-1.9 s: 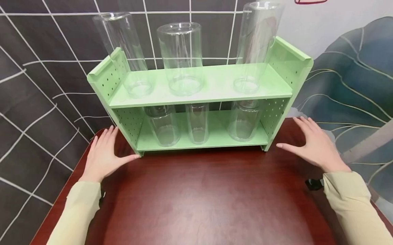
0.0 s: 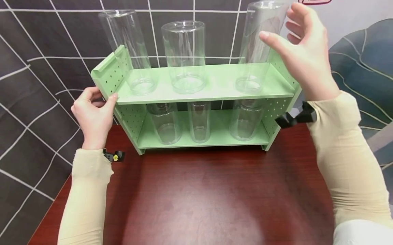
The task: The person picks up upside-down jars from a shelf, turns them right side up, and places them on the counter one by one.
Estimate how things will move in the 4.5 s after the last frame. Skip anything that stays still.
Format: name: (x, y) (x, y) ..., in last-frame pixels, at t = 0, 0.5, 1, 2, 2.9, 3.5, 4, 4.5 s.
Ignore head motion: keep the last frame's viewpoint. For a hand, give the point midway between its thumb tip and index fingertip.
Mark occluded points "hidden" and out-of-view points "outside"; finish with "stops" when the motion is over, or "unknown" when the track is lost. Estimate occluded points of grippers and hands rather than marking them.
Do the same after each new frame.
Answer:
tall narrow clear plastic jar: (258, 46) (257, 47) (263, 44) (260, 95) (244, 147) (238, 155) (230, 152) (223, 150)
left hand: (111, 89) (111, 89) (112, 89) (111, 89) (111, 90) (121, 105) (183, 142) (202, 161)
right hand: (280, 20) (268, 16) (274, 13) (265, 75) (247, 134) (246, 143) (241, 143) (242, 141)

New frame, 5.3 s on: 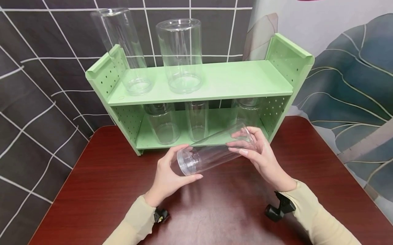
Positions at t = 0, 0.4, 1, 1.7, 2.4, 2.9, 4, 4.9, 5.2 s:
tall narrow clear plastic jar: (216, 150) (212, 150) (185, 152) (177, 158) (176, 157) (167, 151) (104, 142) (109, 138) (110, 138)
left hand: (197, 161) (190, 157) (175, 149) (172, 152) (172, 149) (162, 146) (93, 138) (99, 127) (99, 126)
right hand: (243, 141) (240, 143) (275, 116) (300, 93) (298, 81) stops

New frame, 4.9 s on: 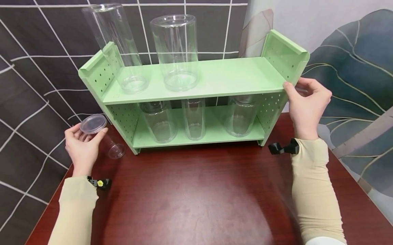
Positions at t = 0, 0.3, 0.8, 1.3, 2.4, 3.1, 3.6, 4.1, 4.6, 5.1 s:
wide clear plastic jar: (177, 54) (177, 54) (177, 54) (177, 54) (177, 54) (176, 54) (162, 53) (155, 86) (170, 126) (183, 142)
left hand: (94, 127) (94, 126) (78, 121) (96, 104) (174, 68) (175, 68) (166, 72) (167, 104) (182, 145) (185, 156)

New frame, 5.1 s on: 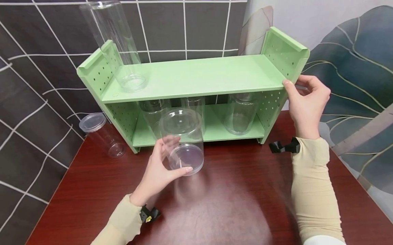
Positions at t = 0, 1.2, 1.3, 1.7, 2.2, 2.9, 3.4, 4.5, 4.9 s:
wide clear plastic jar: (183, 141) (213, 154) (213, 154) (211, 164) (214, 155) (221, 147) (235, 135) (328, 106) (297, 122)
left hand: (185, 154) (205, 157) (207, 158) (212, 168) (198, 149) (103, 94) (95, 82) stops
right hand: (292, 77) (253, 111) (233, 131) (216, 163) (221, 158) (227, 152) (242, 142) (331, 113) (302, 123)

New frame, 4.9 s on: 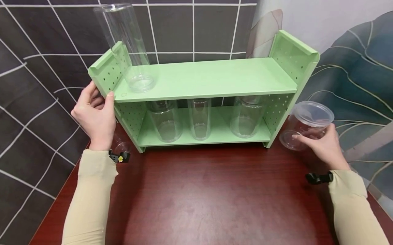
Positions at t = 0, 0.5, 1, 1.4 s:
wide clear plastic jar: (305, 127) (298, 125) stops
right hand: (310, 128) (301, 127) (322, 111) (315, 77)

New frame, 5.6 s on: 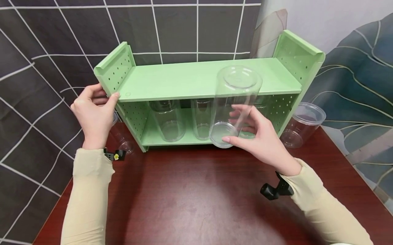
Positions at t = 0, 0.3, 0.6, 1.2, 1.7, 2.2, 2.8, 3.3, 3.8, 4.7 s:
tall narrow clear plastic jar: (232, 107) (230, 126) (225, 136) (214, 150) (212, 155) (213, 158) (212, 159) (197, 154) (179, 150) (125, 141)
left hand: (112, 87) (113, 87) (110, 86) (155, 113) (194, 142) (212, 163) (210, 162) (199, 159) (183, 155) (130, 146)
right hand: (231, 123) (232, 141) (229, 146) (227, 155) (224, 157) (222, 156) (213, 158) (248, 121) (307, 84) (305, 75)

